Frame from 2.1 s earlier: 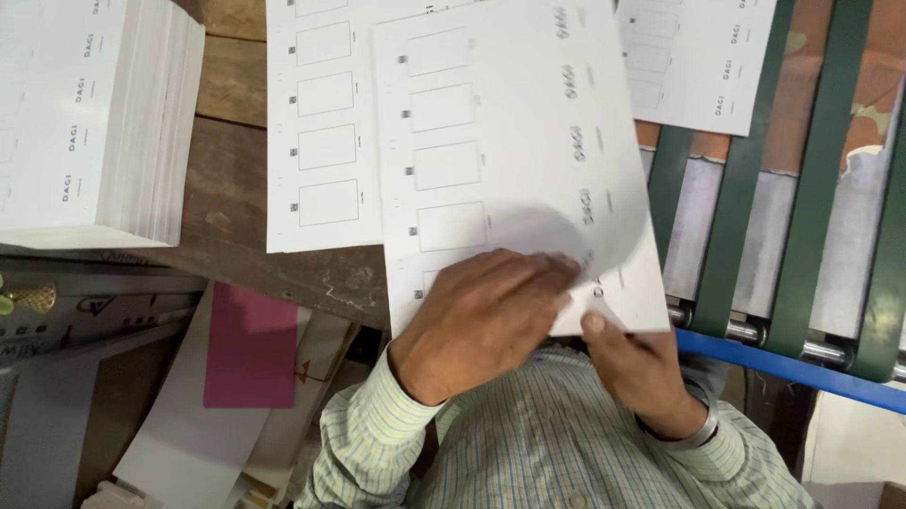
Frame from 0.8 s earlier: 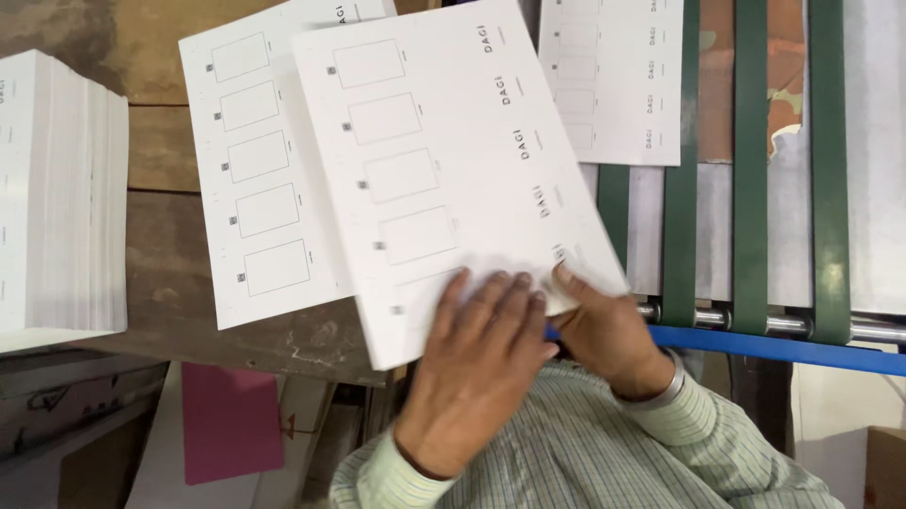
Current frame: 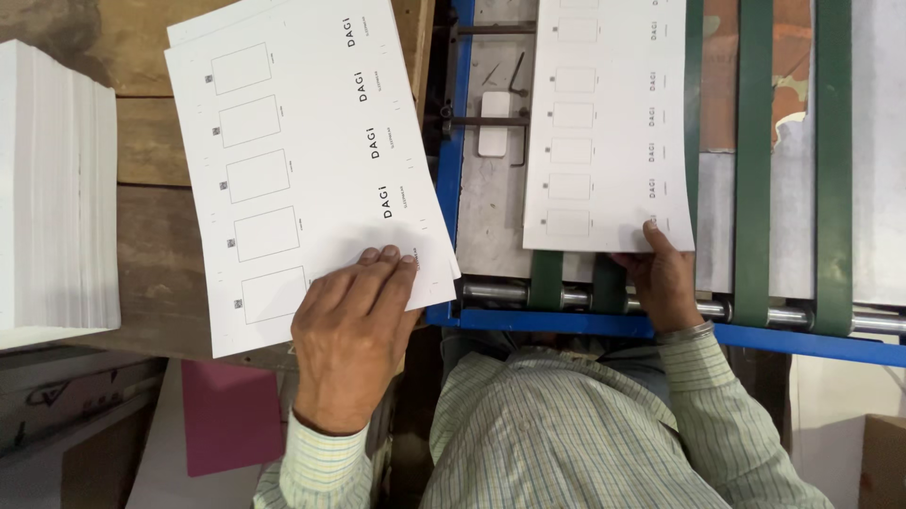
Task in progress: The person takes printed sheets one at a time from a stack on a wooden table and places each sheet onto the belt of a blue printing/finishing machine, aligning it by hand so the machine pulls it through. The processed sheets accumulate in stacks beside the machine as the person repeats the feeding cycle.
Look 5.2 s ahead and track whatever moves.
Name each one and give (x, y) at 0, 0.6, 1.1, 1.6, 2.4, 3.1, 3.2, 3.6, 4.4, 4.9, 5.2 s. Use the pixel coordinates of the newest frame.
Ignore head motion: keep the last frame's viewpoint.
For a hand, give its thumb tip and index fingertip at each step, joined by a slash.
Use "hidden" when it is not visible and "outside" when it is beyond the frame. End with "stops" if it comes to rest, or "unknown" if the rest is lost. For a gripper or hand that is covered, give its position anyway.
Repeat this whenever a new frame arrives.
white DAGI printed sheet: (609, 156) (611, 45) (611, 45) (611, 45) hidden hidden hidden hidden hidden hidden hidden
white DAGI printed sheet: (309, 177) (461, 170) (617, 199) (605, 154) (606, 80) (606, 80) hidden hidden hidden hidden hidden
white DAGI printed sheet: hidden (268, 183) (304, 183) (312, 190) (474, 172) (607, 158) (607, 148) (617, 111) (617, 111) hidden hidden
white DAGI printed sheet: hidden hidden hidden hidden (281, 205) (314, 201) (311, 202) (462, 215) (606, 193) (596, 92) (596, 92)
white DAGI printed sheet: hidden hidden hidden hidden hidden hidden hidden (269, 204) (317, 204) (441, 203) (585, 163)
white DAGI printed sheet: hidden hidden hidden hidden hidden hidden hidden hidden hidden (262, 207) (312, 187)
left hand: (411, 304)/(404, 267) (544, 355)/(515, 289) (406, 288)/(396, 263) (410, 330)/(400, 279) (542, 350)/(515, 302) (408, 331)/(401, 295) (389, 327)/(395, 291) (555, 353)/(551, 317) (404, 324)/(403, 295) (545, 347)/(538, 298) (443, 315)/(420, 272)
right hand: (648, 224)/(639, 218) (584, 265)/(559, 249) (669, 277)/(669, 262) (656, 240)/(633, 238) (595, 256)/(580, 227) (652, 228)/(640, 220) (637, 230)/(619, 228) (575, 303)/(543, 265) (651, 269)/(653, 257) (579, 335)/(543, 293) (650, 250)/(650, 229)

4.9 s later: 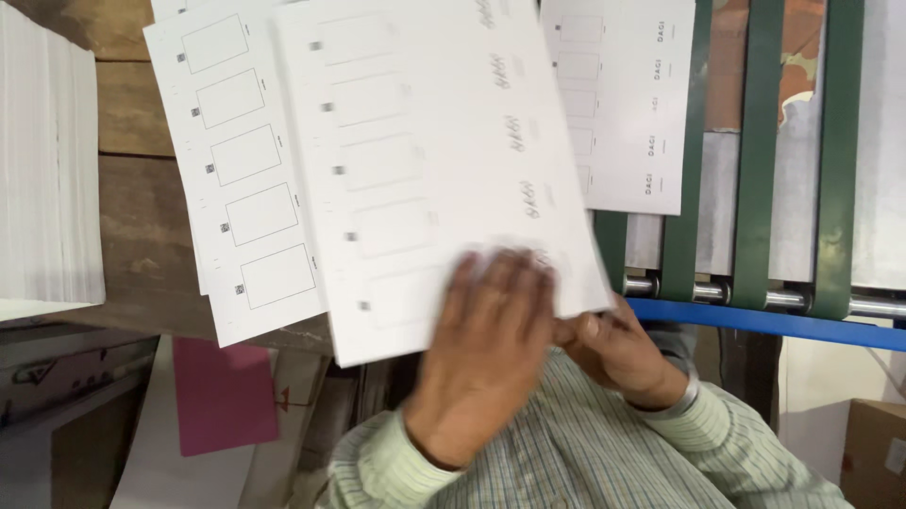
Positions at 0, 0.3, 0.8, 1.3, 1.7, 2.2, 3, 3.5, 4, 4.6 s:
white DAGI printed sheet: (439, 170) (589, 136) (606, 202) (607, 145) (607, 145) (607, 145) hidden hidden hidden hidden
white DAGI printed sheet: (248, 170) (302, 150) (301, 168) (289, 169) (470, 146) (623, 201) outside stops
white DAGI printed sheet: hidden hidden hidden hidden (263, 172) (299, 171) (359, 168) (620, 129) (609, 200) (615, 142)
white DAGI printed sheet: hidden hidden hidden hidden hidden hidden (203, 189) (203, 189) (294, 159) (269, 129)
left hand: (545, 323)/(539, 272) (440, 290)/(416, 244) (401, 280)/(403, 263) (355, 280)/(357, 239) (541, 334)/(521, 290) (393, 276)/(399, 256) (445, 306)/(454, 264) outside (381, 276)/(374, 248) (329, 253)/(329, 237)
right hand: (579, 311)/(543, 270) (653, 228)/(653, 207) (651, 286)/(650, 272) (612, 273)/(588, 265) (601, 251)/(587, 218) (670, 282)/(673, 270) (599, 297)/(561, 276) (671, 226)/(676, 199) (649, 276)/(649, 264) (613, 269)/(591, 256)

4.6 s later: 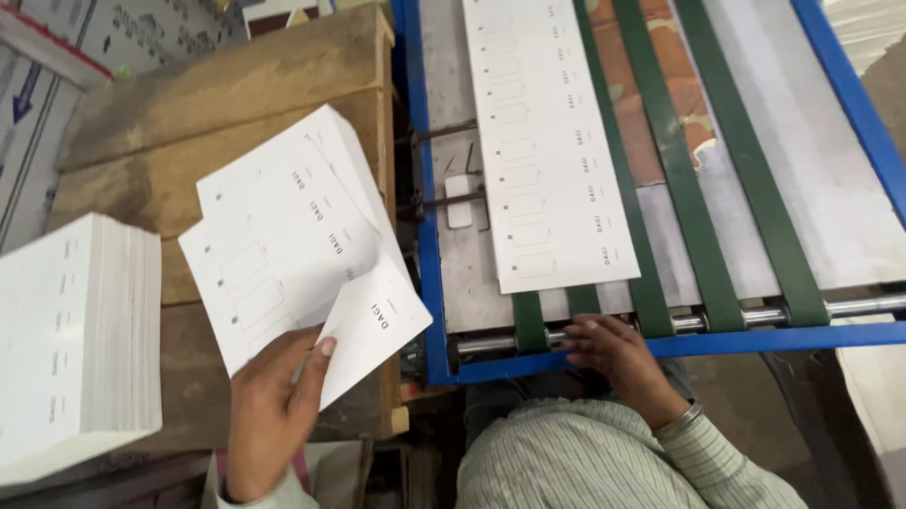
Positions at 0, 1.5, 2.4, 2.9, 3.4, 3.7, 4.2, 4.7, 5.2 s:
white DAGI printed sheet: (276, 262) (521, 98) (521, 98) (521, 98) hidden hidden hidden hidden hidden
white DAGI printed sheet: (371, 311) (291, 287) (565, 188) (545, 222) (471, 158) (471, 158) (471, 158) (471, 158) hidden
white DAGI printed sheet: hidden hidden (276, 253) (284, 273) (255, 266) (51, 213) (488, 218) (455, 181) (455, 181)
white DAGI printed sheet: hidden hidden hidden hidden hidden (280, 297) (295, 291) (294, 286) (449, 213)
left hand: (326, 344)/(326, 332) (390, 422)/(373, 380) (385, 363)/(370, 333) (387, 375)/(373, 353) (366, 350)/(348, 328) (514, 361)/(495, 325) (391, 363)/(389, 340) (384, 367)/(379, 345) (474, 356)/(450, 319)
right hand: (589, 317)/(570, 311) (600, 307)/(584, 313) (632, 248)/(632, 234) (614, 275)/(613, 274) (566, 289)/(543, 289) (542, 271)/(532, 262) (644, 291)/(646, 280) (601, 275)/(589, 272) (568, 274)/(561, 268)

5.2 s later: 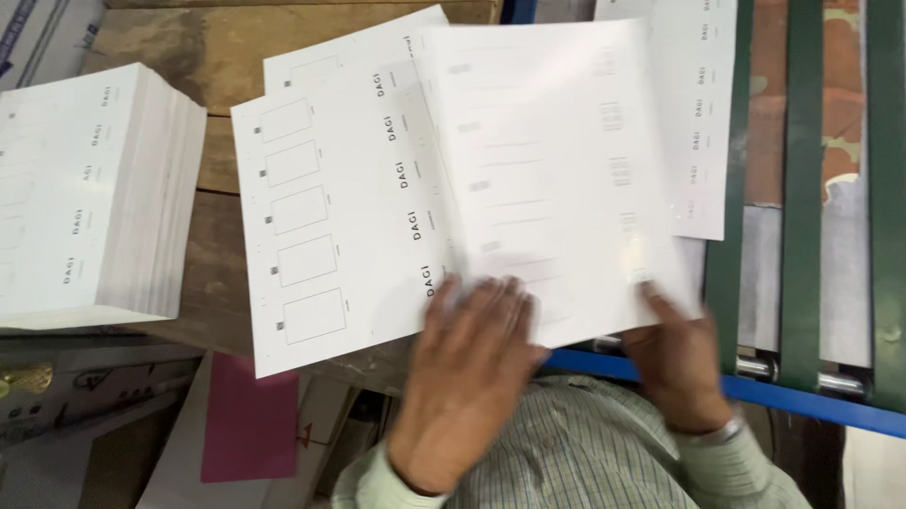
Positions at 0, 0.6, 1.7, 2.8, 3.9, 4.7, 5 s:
white DAGI printed sheet: (552, 184) (652, 259) (673, 64) hidden hidden hidden hidden
white DAGI printed sheet: (347, 212) (348, 223) (666, 194) (649, 180) (649, 180) hidden hidden
white DAGI printed sheet: hidden hidden (354, 223) (352, 226) (689, 189) (664, 143) (664, 143)
white DAGI printed sheet: hidden hidden hidden hidden (332, 227) (471, 245) (660, 181)
left hand: (538, 355)/(522, 307) (447, 330)/(451, 300) (429, 326)/(434, 279) (422, 365)/(423, 322) (424, 320)/(413, 304) (568, 395)/(568, 350) (512, 408)/(499, 352)
right hand: (649, 285)/(638, 274) (700, 343)/(700, 329) (721, 293)/(718, 277) (657, 327)/(636, 311) (732, 268)/(726, 276) (589, 366)/(558, 328) (699, 292)/(706, 280)

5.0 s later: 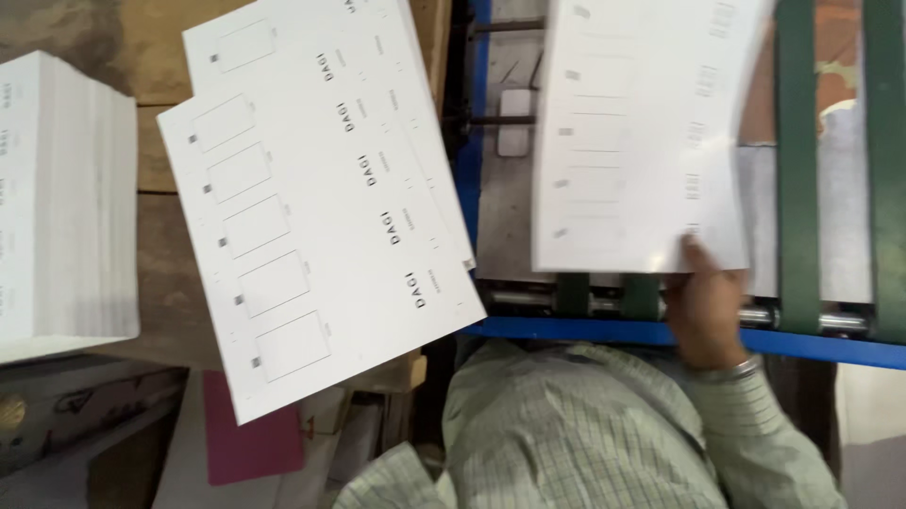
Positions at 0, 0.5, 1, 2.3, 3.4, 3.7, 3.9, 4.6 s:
white DAGI printed sheet: (644, 127) (642, 178) (632, 119) (632, 119) hidden hidden hidden hidden
white DAGI printed sheet: (314, 212) (314, 212) (301, 200) (639, 154) outside outside outside hidden
white DAGI printed sheet: hidden hidden hidden (327, 149) (666, 127) (654, 168) (643, 151) (675, 50)
white DAGI printed sheet: hidden hidden hidden hidden (361, 110) (376, 103) (373, 111) (596, 100)
left hand: (506, 389)/(486, 333) (444, 361)/(415, 312) (350, 341)/(367, 285) (423, 287)/(393, 242) (434, 306)/(411, 263) (413, 289)/(410, 265) (415, 307)/(413, 278) (519, 327)/(482, 264)
right hand: (692, 242)/(698, 228) (685, 259)/(685, 253) (660, 249)/(638, 239) (702, 230)/(722, 205) (704, 222)/(702, 212) (691, 254)/(699, 244) (681, 226)/(680, 214) (608, 259)/(611, 233)

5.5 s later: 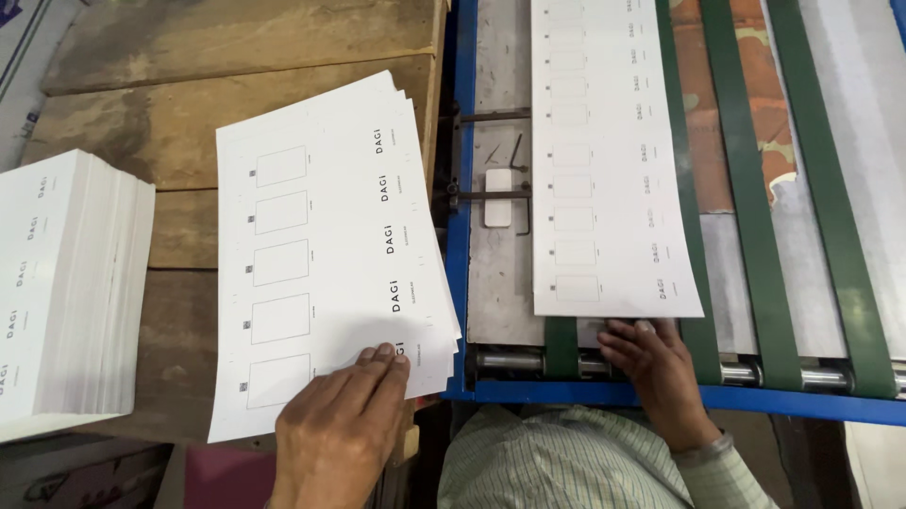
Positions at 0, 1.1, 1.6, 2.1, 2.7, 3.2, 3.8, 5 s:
white DAGI printed sheet: (328, 254) (633, 276) (610, 222) (610, 222) (610, 222) hidden hidden hidden
white DAGI printed sheet: hidden (341, 261) (320, 250) (568, 227) (619, 277) (570, 236) (570, 236) hidden
white DAGI printed sheet: hidden hidden (401, 349) (401, 349) (332, 287) (342, 270) (655, 256) (624, 200)
white DAGI printed sheet: hidden hidden hidden hidden hidden hidden (333, 248) (498, 251)
left hand: (400, 386)/(399, 365) (416, 395)/(405, 369) (334, 375)/(344, 352) (454, 413)/(416, 360) (392, 408)/(399, 365) (421, 390)/(432, 339) (399, 373)/(400, 342) (539, 435)/(519, 387)
right hand: (643, 324)/(633, 308) (672, 347)/(680, 328) (628, 333)/(604, 327) (643, 302)/(642, 300) (660, 347)/(665, 334) (597, 381)/(563, 354) (717, 323)/(720, 301) (621, 337)/(607, 303)

